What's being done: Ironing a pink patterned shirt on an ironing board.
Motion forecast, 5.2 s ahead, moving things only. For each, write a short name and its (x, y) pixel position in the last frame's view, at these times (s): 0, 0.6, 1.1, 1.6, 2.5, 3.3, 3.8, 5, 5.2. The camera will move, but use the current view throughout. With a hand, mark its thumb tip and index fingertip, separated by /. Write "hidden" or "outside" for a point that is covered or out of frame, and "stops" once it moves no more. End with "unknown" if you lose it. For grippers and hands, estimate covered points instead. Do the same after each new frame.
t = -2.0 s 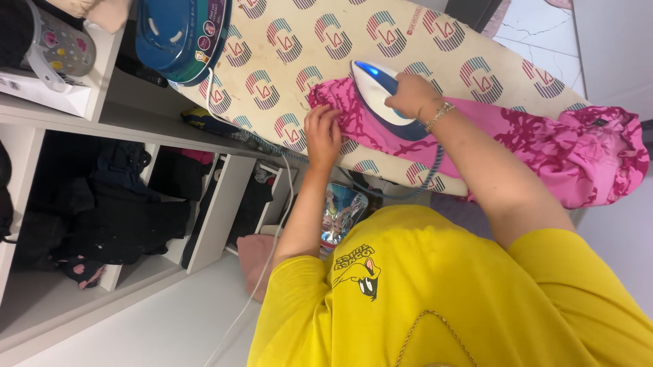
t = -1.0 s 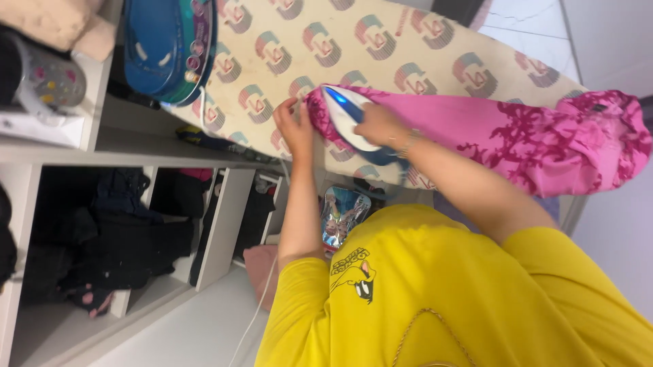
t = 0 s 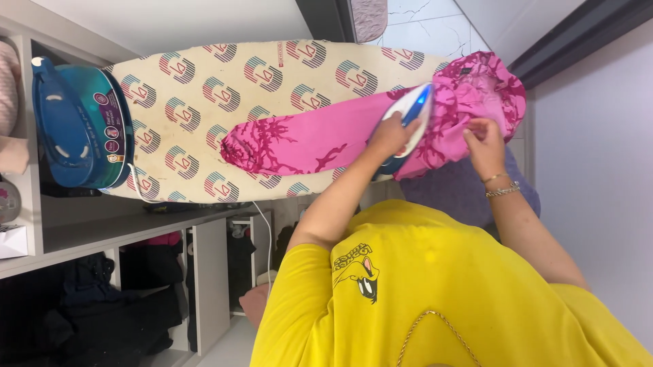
blue and white steam iron: (404, 127) (253, 130) (155, 127) (139, 132) stops
pink patterned shirt: (393, 127) (404, 131) (374, 138) (383, 170) outside (205, 150) (220, 121) (263, 123) (259, 122)
left hand: (418, 121)/(400, 119) (256, 112)/(250, 121) (199, 93)/(185, 74) (388, 156)/(400, 141) outside (62, 73)/(55, 61) (358, 122)/(355, 104) (271, 103)/(267, 92) (280, 122)/(273, 107)
right hand: (464, 131)/(472, 122) (430, 121)/(445, 104) (391, 151)/(394, 141) (393, 189)/(385, 177) (368, 186)/(359, 175) (472, 97)/(476, 97) (386, 118)/(380, 117) (483, 111)/(490, 105) (454, 116)/(464, 116)

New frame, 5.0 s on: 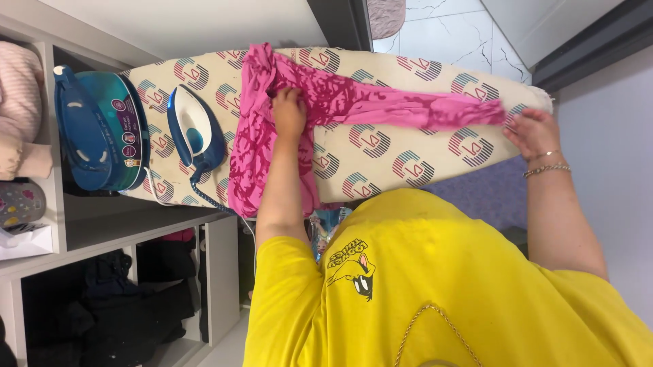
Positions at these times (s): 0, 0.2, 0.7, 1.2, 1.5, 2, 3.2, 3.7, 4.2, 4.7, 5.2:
blue and white steam iron: (196, 131) (196, 131) (196, 131) (196, 131) (196, 131) (196, 131) (170, 128) (327, 143) (407, 117) (447, 137) (478, 143)
pink patterned shirt: (301, 120) (299, 120) (309, 127) (300, 132) (276, 143) (272, 133) (284, 136) (277, 125) (291, 128) (288, 127) (291, 122)
left hand: (305, 101)/(301, 90) (314, 120)/(307, 105) (303, 122)/(306, 117) (236, 69)/(229, 75) (122, 88)/(116, 97) (303, 136)/(292, 116) (175, 113)/(176, 127) (337, 142)/(321, 140) (410, 123)/(393, 116) (454, 139)/(428, 142) (495, 148)/(469, 146)
right hand: (519, 115)/(527, 109) (488, 119)/(499, 120) (531, 151)/(541, 149) (563, 128)/(574, 103) (538, 118)/(548, 100) (503, 125)/(505, 120) (503, 138)/(512, 125) (498, 132)/(523, 106) (502, 142)/(522, 104) (496, 146)/(513, 108) (497, 141)/(514, 109)

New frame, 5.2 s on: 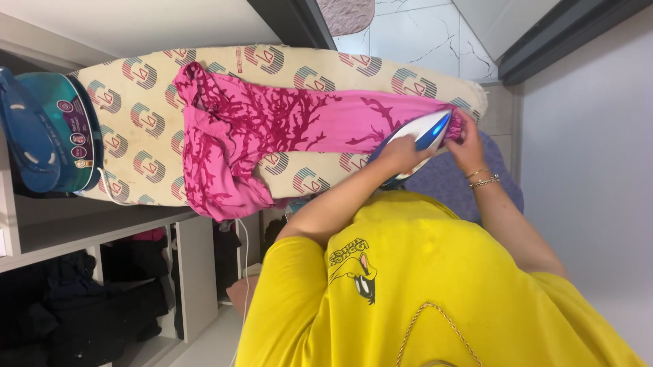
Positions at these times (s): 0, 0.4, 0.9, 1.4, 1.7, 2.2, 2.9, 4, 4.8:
blue and white steam iron: (414, 145) (318, 129) (303, 130) (298, 140) (243, 145) (206, 105) (234, 116) (316, 114) (351, 121)
pink patterned shirt: (250, 127) (245, 130) (235, 139) (264, 128) (269, 127) (257, 131) (255, 123) (255, 123) (258, 128)
left hand: (435, 149)/(415, 147) (328, 118)/(319, 121) (347, 111)/(344, 120) (233, 89)/(231, 75) (225, 79)/(222, 75) (226, 108)/(217, 96) (253, 143)/(235, 126) (355, 117)/(344, 116) (368, 121)/(358, 118)
right hand: (442, 140)/(456, 109) (447, 137)/(457, 111) (425, 126)/(432, 113) (365, 139)/(367, 130) (320, 148)/(330, 135) (285, 109)/(295, 97) (298, 118)/(309, 109) (364, 100)/(358, 109) (447, 134)/(462, 120)

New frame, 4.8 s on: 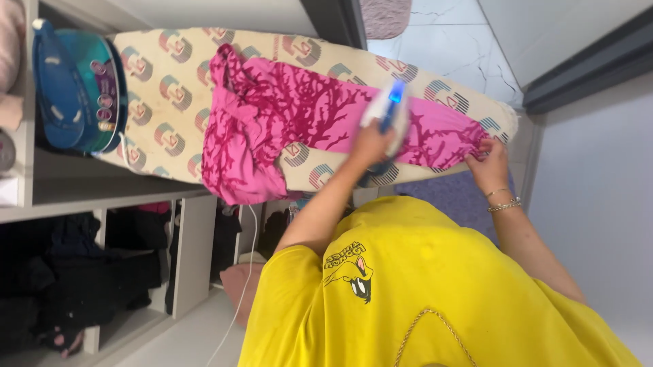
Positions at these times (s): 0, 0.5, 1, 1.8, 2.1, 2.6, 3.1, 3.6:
blue and white steam iron: (385, 127) (287, 111) (270, 163) (116, 123) (116, 123) (116, 123) (116, 123) (171, 108)
pink patterned shirt: (273, 117) (264, 122) (287, 109) (317, 118) (319, 114) (350, 150) (340, 130) (340, 132)
left hand: (392, 128)/(380, 123) (306, 103)/(303, 104) (320, 164)/(306, 144) (274, 112)/(257, 100) (226, 120)/(222, 113) (164, 176)/(154, 168) (146, 152)/(130, 147) (190, 115)/(180, 110)
right hand: (466, 153)/(483, 141) (464, 136)/(478, 127) (377, 82)/(385, 66) (275, 58)/(280, 55) (317, 51)/(319, 51) (463, 105)/(459, 108) (409, 30)/(422, 22) (321, 54)/(333, 38)

